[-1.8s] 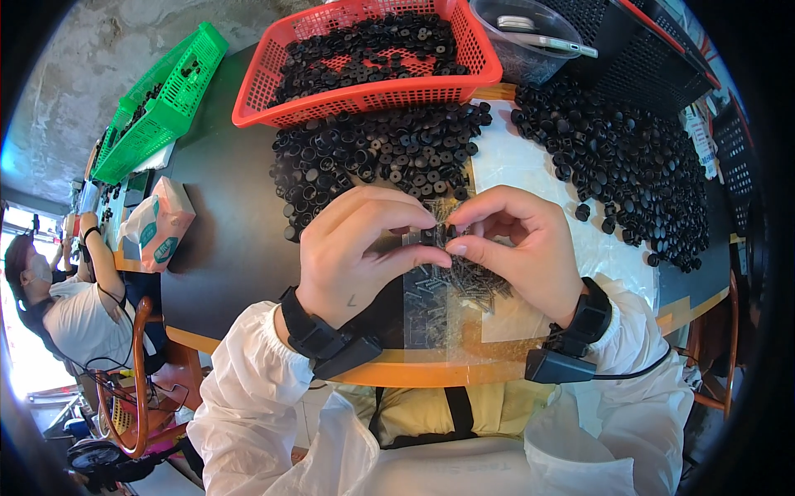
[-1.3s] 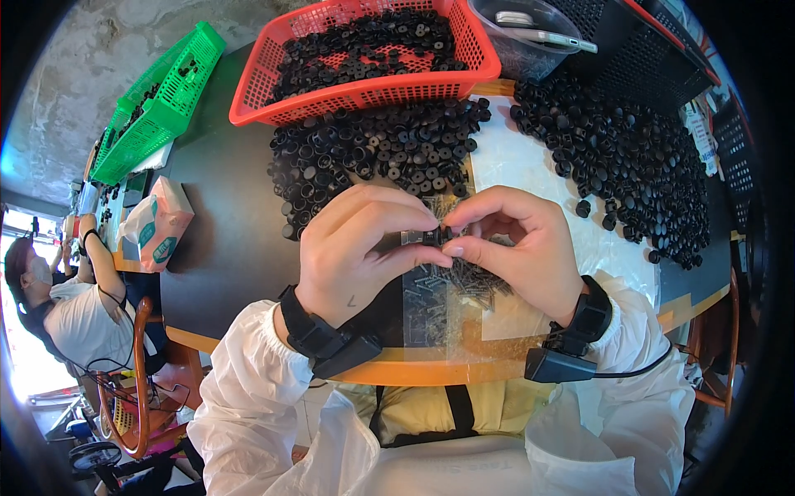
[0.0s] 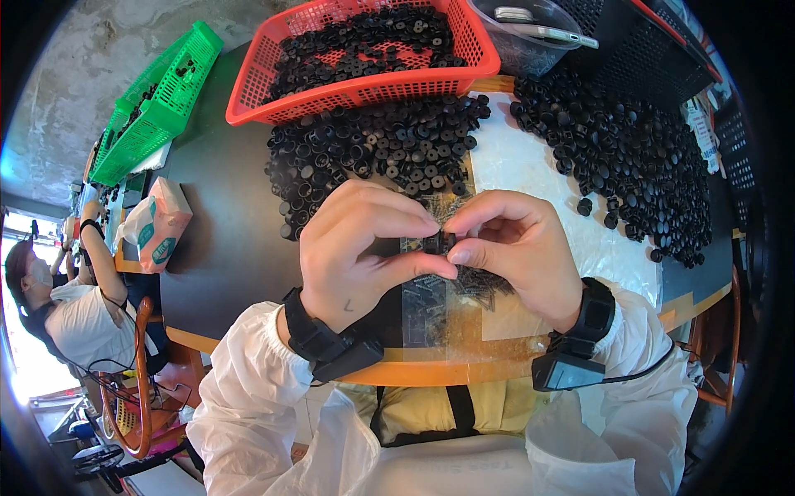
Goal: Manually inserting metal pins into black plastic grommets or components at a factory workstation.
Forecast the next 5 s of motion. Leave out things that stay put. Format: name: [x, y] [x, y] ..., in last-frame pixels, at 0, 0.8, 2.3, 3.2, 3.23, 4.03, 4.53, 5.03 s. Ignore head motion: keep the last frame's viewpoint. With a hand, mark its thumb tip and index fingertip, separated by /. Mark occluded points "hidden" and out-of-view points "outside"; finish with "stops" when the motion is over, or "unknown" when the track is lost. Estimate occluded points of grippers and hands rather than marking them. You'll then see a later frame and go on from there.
black plastic double-wheel piece: [441, 243] [447, 286] hidden [523, 163] stops
black plastic grommet: hidden hidden [467, 191] [454, 203] [453, 204] [446, 218] [447, 218] [457, 205]
left hand: [449, 282]/[422, 227] [442, 311]/[448, 262] [401, 222]/[397, 211] [419, 226]/[421, 202] [422, 230]/[421, 207] [416, 225]/[414, 209] [420, 232]/[421, 215] [358, 253]/[242, 150]
right hand: [454, 255]/[445, 227] [452, 295]/[436, 267] [473, 206]/[463, 182] [462, 221]/[449, 192] [461, 222]/[449, 193] [454, 234]/[441, 204] [453, 233]/[440, 204] [462, 222]/[453, 194]

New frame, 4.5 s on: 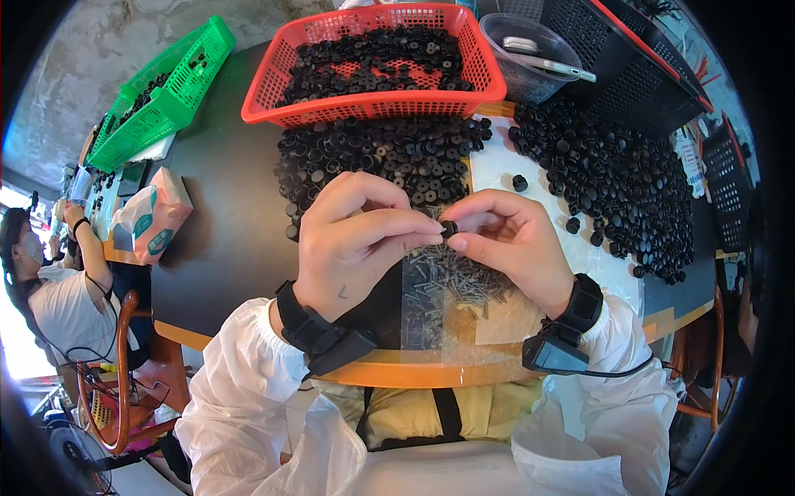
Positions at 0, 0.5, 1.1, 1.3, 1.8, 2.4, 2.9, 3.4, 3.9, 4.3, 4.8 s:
black plastic grommet: [448, 228] [458, 217] [449, 224] [453, 218] [446, 222] [442, 234] [443, 237] [444, 240] [444, 261] [452, 275] [517, 215]
black plastic grommet: hidden hidden hidden hidden hidden [430, 235] [431, 239] [431, 242] [435, 262] hidden hidden
left hand: [422, 240]/[427, 224] [361, 258]/[259, 147] [419, 229]/[369, 118] [393, 225]/[375, 166] [403, 230]/[412, 199] [423, 248]/[432, 218] [431, 257]/[426, 223] [429, 256]/[423, 225] [424, 274]/[436, 247] [427, 283]/[433, 267] [419, 286]/[439, 270]
right hand: [454, 242]/[443, 215] [462, 233]/[455, 207] [457, 238]/[448, 212] [460, 234]/[451, 208] [451, 238]/[445, 211] [449, 249]/[446, 220] [451, 251]/[446, 223] [452, 256]/[446, 227] [448, 273]/[428, 238] [458, 277]/[434, 264] [451, 288]/[436, 265]

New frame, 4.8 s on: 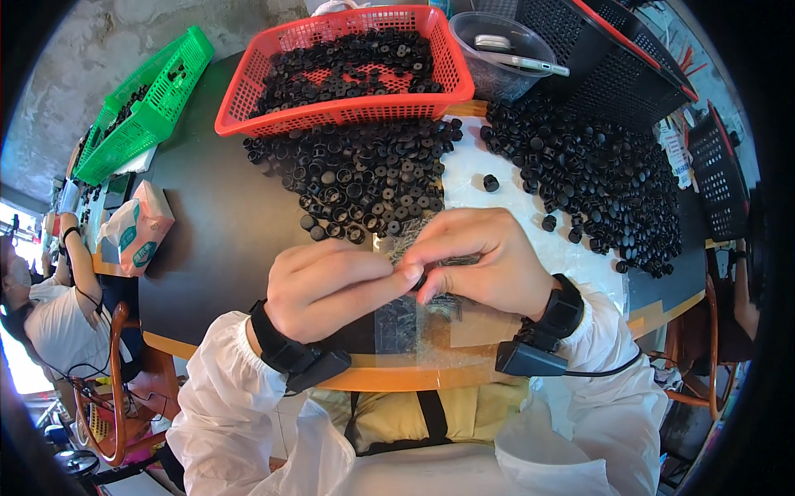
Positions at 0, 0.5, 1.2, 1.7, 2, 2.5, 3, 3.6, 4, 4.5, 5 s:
black plastic grommet: [489, 215] [534, 168] hidden hidden hidden hidden hidden hidden hidden hidden hidden
black plastic grommet: hidden hidden hidden hidden [433, 201] [434, 197] [434, 223] [436, 231] [432, 225] [449, 199] [444, 208]
small metal pin: hidden [342, 285] [359, 274] [366, 255] [370, 242] [379, 217] [425, 221] [429, 230] [424, 225] [444, 199] [439, 207]
left hand: [390, 290]/[406, 274] [334, 287]/[332, 265] [346, 275]/[346, 264] [352, 275]/[354, 263] [353, 245]/[364, 232] [369, 225]/[376, 206] [406, 225]/[411, 211] [406, 237]/[417, 227] [400, 235]/[411, 222] [352, 238]/[341, 198] [340, 243]/[340, 218]
right hand: [422, 291]/[405, 269] [510, 164]/[516, 144] [497, 183]/[491, 165] [559, 123]/[559, 88] [449, 210]/[437, 192] [440, 209]/[443, 187] [434, 238]/[431, 214] [435, 248]/[425, 221] [441, 241]/[428, 211] [454, 216]/[444, 187] [450, 223]/[442, 195]

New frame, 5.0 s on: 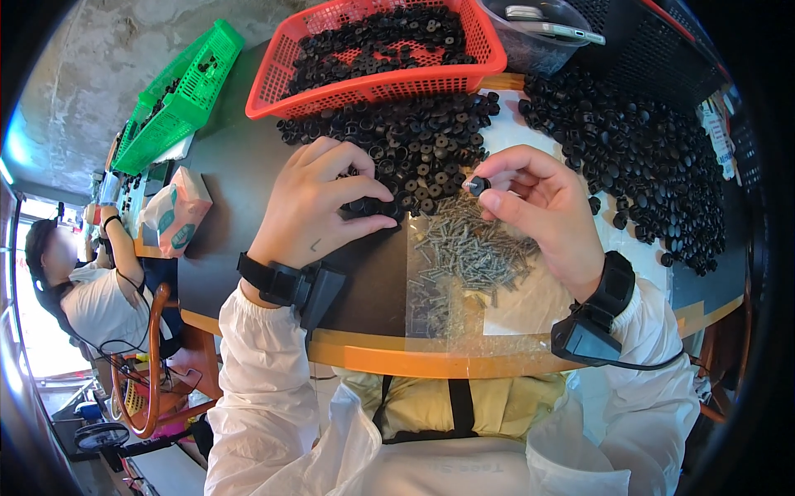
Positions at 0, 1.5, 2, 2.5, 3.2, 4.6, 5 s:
black plastic grommet: [478, 186] [465, 226] [468, 231] [469, 232] [472, 226] [465, 264] [465, 234]
black plastic grommet: [390, 210] [451, 227] [454, 229] [456, 234] [460, 230] [457, 264] hidden
left hand: [374, 223]/[374, 197] [439, 246]/[442, 211] [443, 251]/[447, 211] [446, 254]/[450, 217] [447, 252]/[450, 214] [450, 278]/[461, 243] [448, 238]/[463, 217]
right hand: [485, 202]/[476, 172] [467, 238]/[468, 211] [466, 243]/[471, 218] [471, 237]/[477, 225] [481, 221]/[479, 208] [473, 266]/[450, 243] [474, 242]/[459, 215]

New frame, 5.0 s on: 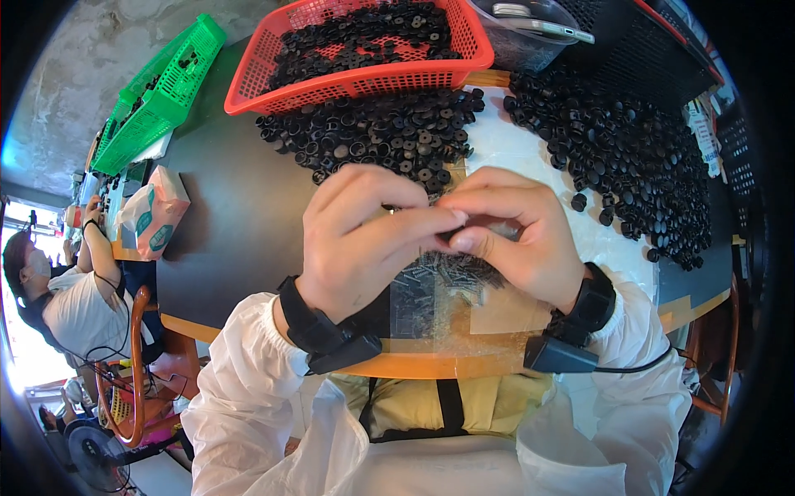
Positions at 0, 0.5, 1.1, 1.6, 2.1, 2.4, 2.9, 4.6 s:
black plastic grommet: hidden hidden [410, 206] [416, 199] [437, 215] [435, 210] [441, 215] [448, 233]
small metal pin: hidden hidden hidden [470, 202] [447, 212] [448, 209] [450, 209] hidden
left hand: [434, 236]/[451, 214] [391, 211]/[419, 202] [398, 214]/[407, 194] [408, 211]/[425, 188] [426, 220]/[433, 202] [427, 221]/[429, 201] [435, 233]/[423, 156] [446, 245]/[435, 157]
right hand: [461, 239]/[446, 212] [522, 160]/[509, 140] [499, 202]/[495, 187] [488, 204]/[479, 188] [460, 216]/[456, 174] [464, 212]/[460, 173] [464, 215]/[453, 195] [478, 227]/[462, 217]

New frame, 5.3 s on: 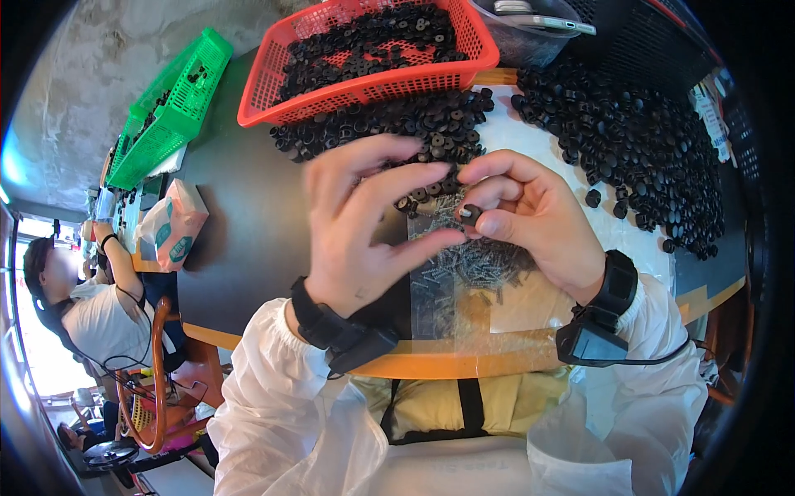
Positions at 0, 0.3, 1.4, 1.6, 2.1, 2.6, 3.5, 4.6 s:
black plastic grommet: [470, 215] [487, 188] [459, 218] [459, 219] [458, 218] [455, 212] [458, 245] hidden
small metal pin: [465, 212] [473, 189] hidden hidden hidden hidden hidden hidden
black plastic grommet: hidden [401, 203] [443, 220] [443, 222] [443, 219] [441, 214] [449, 244] hidden
left hand: [448, 226]/[428, 175] [391, 217]/[384, 187] [435, 240]/[420, 164] [437, 241]/[420, 165] [440, 238]/[407, 158] [438, 238]/[403, 156] [455, 273]/[450, 221] [402, 191]/[412, 173]
right hand: [478, 219]/[463, 181] [497, 186]/[479, 177] [464, 234]/[464, 208] [464, 234]/[461, 209] [464, 234]/[460, 204] [465, 225]/[455, 183] [466, 255]/[451, 197] [563, 109]/[555, 84]

